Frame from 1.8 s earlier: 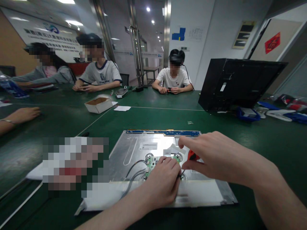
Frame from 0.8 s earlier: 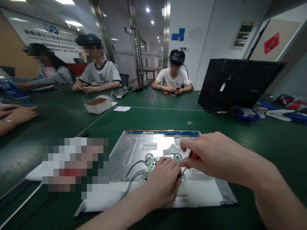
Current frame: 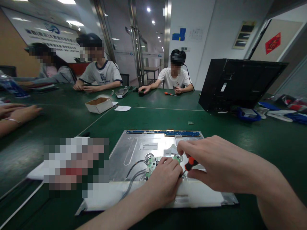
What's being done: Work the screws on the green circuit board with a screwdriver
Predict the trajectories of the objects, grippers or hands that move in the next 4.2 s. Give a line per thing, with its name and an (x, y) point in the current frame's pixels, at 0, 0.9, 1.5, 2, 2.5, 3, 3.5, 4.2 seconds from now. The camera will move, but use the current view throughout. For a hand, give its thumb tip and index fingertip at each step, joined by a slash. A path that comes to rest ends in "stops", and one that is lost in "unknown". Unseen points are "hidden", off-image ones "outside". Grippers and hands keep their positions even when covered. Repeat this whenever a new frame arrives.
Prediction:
orange and black screwdriver: (189, 164) (192, 159) (191, 160) (194, 157) (217, 140) (223, 172) (205, 179) (227, 155)
silver LCD panel: (160, 167) (160, 167) (160, 167) (160, 167) (160, 167) (159, 167) (160, 167) (209, 162)
left hand: (181, 178)/(183, 176) (179, 177)/(182, 175) (179, 177)/(182, 175) (179, 179)/(181, 179) (172, 170)/(174, 163) (113, 191)/(119, 171) (111, 196)/(117, 172) (166, 204)/(175, 175)
right hand: (190, 167)/(187, 162) (189, 162)/(184, 156) (189, 163)/(183, 158) (191, 161)/(186, 154) (205, 149)/(207, 137) (214, 175)/(220, 183) (199, 178)/(195, 178) (218, 151)/(216, 152)

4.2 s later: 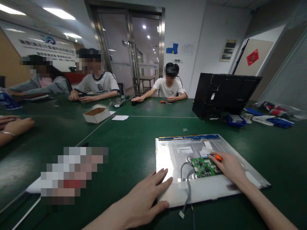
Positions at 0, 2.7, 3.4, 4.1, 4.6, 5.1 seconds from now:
orange and black screwdriver: (218, 158) (255, 163) hidden hidden hidden (253, 161)
silver LCD panel: (201, 165) (235, 153) (240, 150) hidden hidden (262, 146)
left hand: (164, 207)/(172, 179) (227, 193)/(221, 164) (229, 183)/(214, 158) (214, 185)/(203, 164) (205, 200)/(197, 177) (205, 197)/(199, 177)
right hand: (210, 155)/(209, 156) (246, 160)/(242, 161) unknown

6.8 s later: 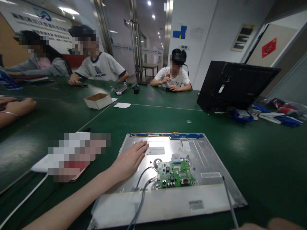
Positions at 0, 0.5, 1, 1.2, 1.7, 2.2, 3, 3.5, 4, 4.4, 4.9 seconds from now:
silver LCD panel: (167, 174) (163, 169) stops
left hand: (145, 153)/(149, 145) (144, 150)/(149, 143) (141, 148)/(146, 141) (141, 148)/(146, 141) (141, 148)/(146, 141) (141, 148)/(146, 143) (147, 159)/(155, 156) (143, 168)/(144, 169) (142, 178)/(145, 178) (145, 169)/(145, 172) (151, 149)/(151, 152)

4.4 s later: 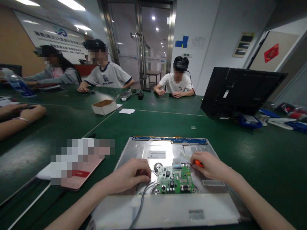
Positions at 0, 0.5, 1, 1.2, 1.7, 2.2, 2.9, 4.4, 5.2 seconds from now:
orange and black screwdriver: (199, 164) (200, 163) (200, 161) (202, 160) (202, 160) (176, 157) (184, 174) (184, 160) (177, 179)
green circuit board with cables: (175, 180) (175, 180) (175, 180) (175, 180) (175, 180) (175, 180) (175, 180) (172, 164) (170, 180)
left hand: (150, 179)/(149, 182) (156, 157)/(155, 160) (156, 158)/(157, 160) (156, 157)/(157, 160) (156, 158)/(157, 159) stops
right hand: (194, 165)/(193, 168) (197, 164)/(194, 166) (197, 162)/(194, 165) (197, 162)/(194, 165) (198, 162)/(196, 165) (175, 158)/(171, 159) (178, 186)/(168, 160) (179, 166)/(178, 164) (171, 196)/(169, 175)

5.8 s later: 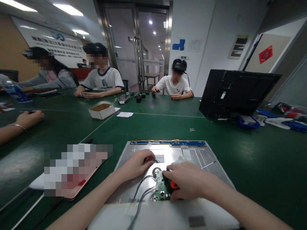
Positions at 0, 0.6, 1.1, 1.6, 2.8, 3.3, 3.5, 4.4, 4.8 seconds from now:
orange and black screwdriver: (175, 185) (175, 185) (176, 185) (175, 186) hidden hidden hidden (185, 153) (185, 155)
left hand: (153, 162)/(154, 163) (154, 162)/(153, 164) (153, 162)/(153, 164) (154, 162)/(153, 164) (155, 162)/(153, 164) (156, 162)/(154, 164) (155, 162)/(153, 164) (152, 165)/(153, 167) (153, 171)/(156, 172)

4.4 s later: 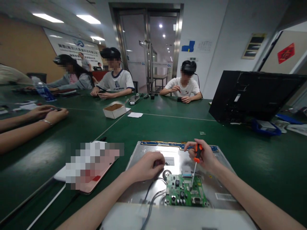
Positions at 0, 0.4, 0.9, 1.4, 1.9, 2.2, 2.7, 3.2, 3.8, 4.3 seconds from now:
orange and black screwdriver: (197, 157) (197, 159) (194, 161) (195, 161) (181, 157) (183, 155) (182, 157) (181, 159) (174, 156) (175, 154)
left hand: (162, 166)/(163, 169) (164, 173)/(167, 174) (166, 172)/(169, 174) (165, 175)/(168, 176) (165, 174)/(167, 175) (166, 172)/(167, 175) (165, 173)/(169, 178) (167, 174)/(170, 177) (168, 176)/(171, 172) (168, 176)/(171, 172)
right hand: (194, 139)/(187, 151) (194, 141)/(186, 152) (192, 143)/(185, 155) (192, 141)/(185, 154) (173, 162)/(176, 158) (178, 161)/(181, 155) (180, 163)/(181, 155) (179, 164)/(180, 158) (175, 161)/(172, 157) (174, 156)/(170, 149)

